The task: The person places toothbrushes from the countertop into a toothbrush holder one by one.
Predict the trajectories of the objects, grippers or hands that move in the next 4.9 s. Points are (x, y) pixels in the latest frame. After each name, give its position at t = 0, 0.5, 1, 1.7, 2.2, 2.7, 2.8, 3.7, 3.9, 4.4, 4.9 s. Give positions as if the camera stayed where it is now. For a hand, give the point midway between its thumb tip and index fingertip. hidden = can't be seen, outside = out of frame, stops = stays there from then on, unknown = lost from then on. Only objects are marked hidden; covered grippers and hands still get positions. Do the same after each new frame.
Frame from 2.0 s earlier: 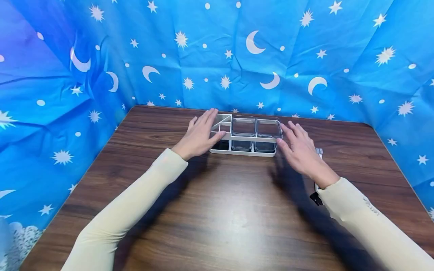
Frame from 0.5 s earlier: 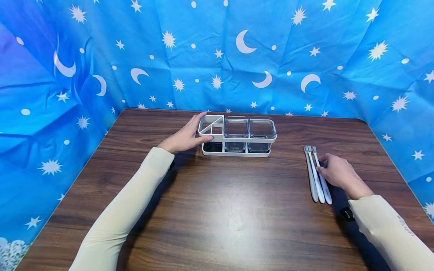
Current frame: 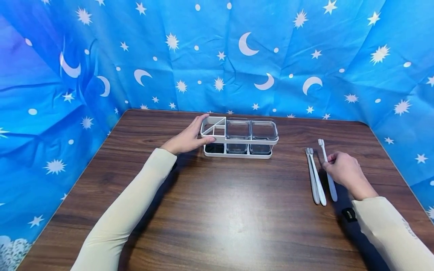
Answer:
white toothbrush: (329, 170) (319, 147) (303, 134) (288, 130) (274, 125) (254, 117) (250, 117) (220, 121) (217, 125) (215, 134) (215, 134)
right hand: (326, 164) (318, 142) (301, 130) (286, 127) (271, 124) (251, 118) (246, 117) (216, 122) (213, 123) (210, 132) (212, 133)

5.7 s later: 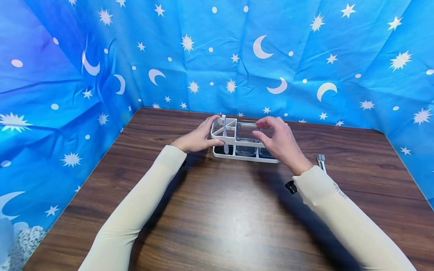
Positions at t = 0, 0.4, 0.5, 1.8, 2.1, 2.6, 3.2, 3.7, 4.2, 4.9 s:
white toothbrush: (325, 169) (325, 169) (325, 169) (325, 169) (325, 169) (325, 169) (325, 169) (332, 189) (339, 185) (344, 170)
right hand: (252, 130) (264, 128) (266, 128) (315, 139) (320, 146) (324, 160) (324, 167) (325, 168) (330, 166) (335, 141)

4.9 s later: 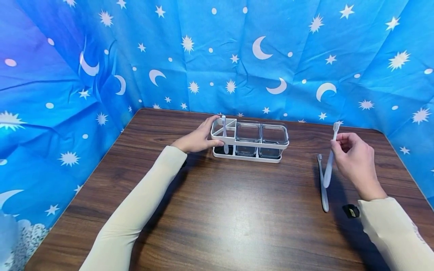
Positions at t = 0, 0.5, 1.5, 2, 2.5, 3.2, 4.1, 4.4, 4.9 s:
white toothbrush: (332, 155) (322, 144) (289, 124) (269, 120) (249, 117) (235, 123) (231, 134) stops
right hand: (334, 141) (326, 133) (294, 117) (272, 113) (250, 113) (233, 118) (229, 127) (228, 130) (228, 132)

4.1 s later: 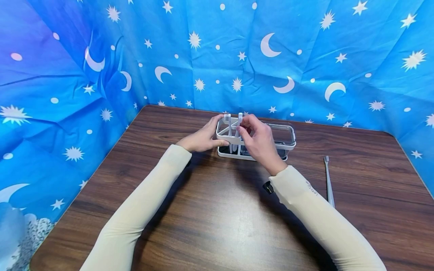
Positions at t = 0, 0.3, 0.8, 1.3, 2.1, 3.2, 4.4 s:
right hand: (235, 126) (234, 129) (234, 131) (248, 131) (283, 128) (309, 144) (329, 165)

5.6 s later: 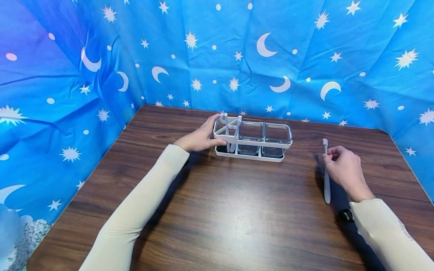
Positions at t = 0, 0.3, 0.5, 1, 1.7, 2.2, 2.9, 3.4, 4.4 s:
gray toothbrush: (327, 172) (327, 166) (327, 158) (326, 143) (313, 125) (303, 118) (261, 117) (245, 120) (236, 132)
right hand: (326, 156) (327, 150) (328, 144) (331, 130) (318, 114) (308, 110) (266, 113) (246, 115) (233, 126)

